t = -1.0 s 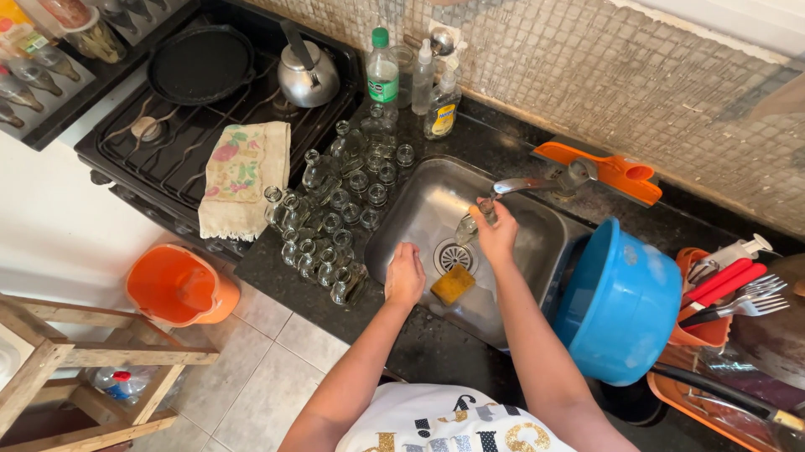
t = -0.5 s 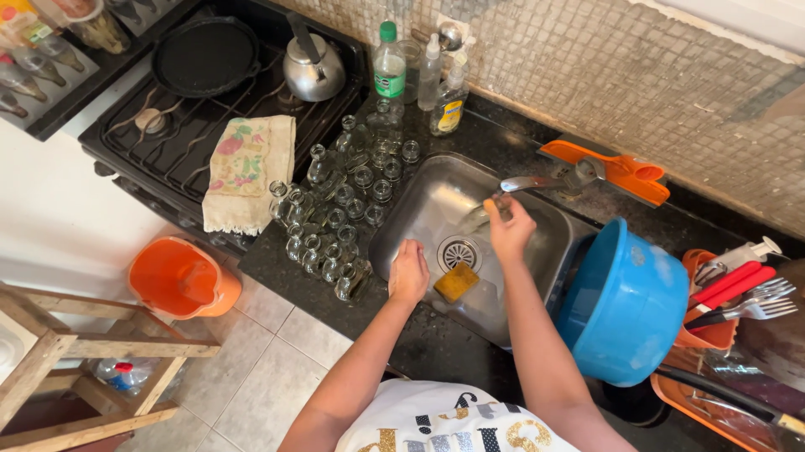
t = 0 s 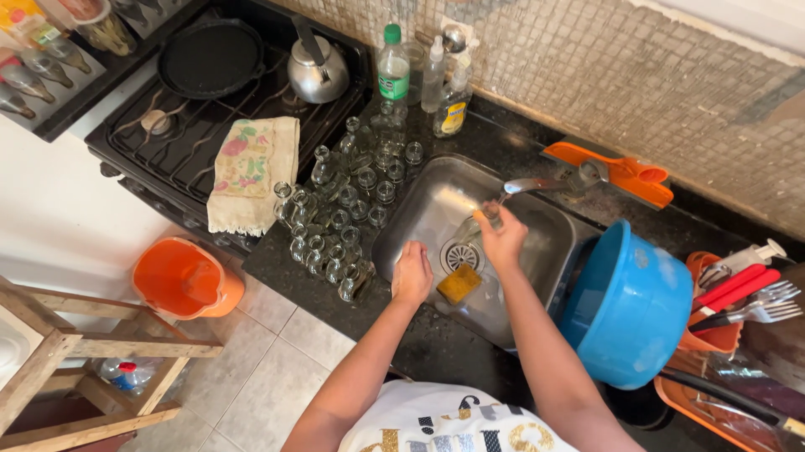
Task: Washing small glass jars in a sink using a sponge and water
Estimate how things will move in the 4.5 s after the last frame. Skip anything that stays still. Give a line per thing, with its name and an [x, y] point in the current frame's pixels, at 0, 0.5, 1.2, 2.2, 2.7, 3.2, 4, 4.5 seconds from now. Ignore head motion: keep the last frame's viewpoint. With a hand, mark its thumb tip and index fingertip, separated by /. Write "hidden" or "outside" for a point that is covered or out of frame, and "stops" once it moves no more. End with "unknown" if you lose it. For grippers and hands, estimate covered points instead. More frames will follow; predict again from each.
small clear glass jar: [479, 222] [451, 249] [444, 243] [465, 217] [480, 210] [475, 220] [482, 218] [477, 235]
left hand: [423, 251]/[424, 251] [423, 251]/[424, 251] [410, 246]/[410, 242] [415, 246]/[416, 245] stops
right hand: [473, 216]/[484, 207] [437, 242]/[448, 231] [477, 227]/[469, 231] [479, 235]/[460, 233] [512, 216]/[495, 221] [474, 211]/[485, 202] [483, 212]/[495, 203] [472, 230]/[483, 220]

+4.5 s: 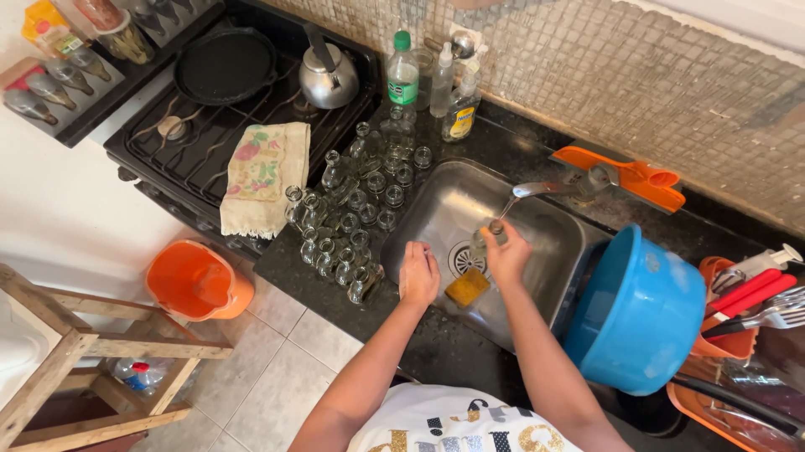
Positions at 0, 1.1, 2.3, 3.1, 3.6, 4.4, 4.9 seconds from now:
small clear glass jar: [488, 239] [481, 221] [503, 219] [475, 267] [474, 264] [257, 195] [280, 249]
left hand: [429, 253]/[428, 250] [490, 225]/[476, 208] [498, 187]/[504, 214] [467, 258]/[477, 263] [493, 278]/[476, 267] [275, 212]/[242, 185] [294, 255]/[274, 246]
right hand: [483, 233]/[494, 224] [488, 239]/[472, 248] [524, 205]/[508, 213] [587, 195]/[614, 186] [498, 266]/[493, 269] [478, 261]/[477, 250] [474, 262]/[473, 253]

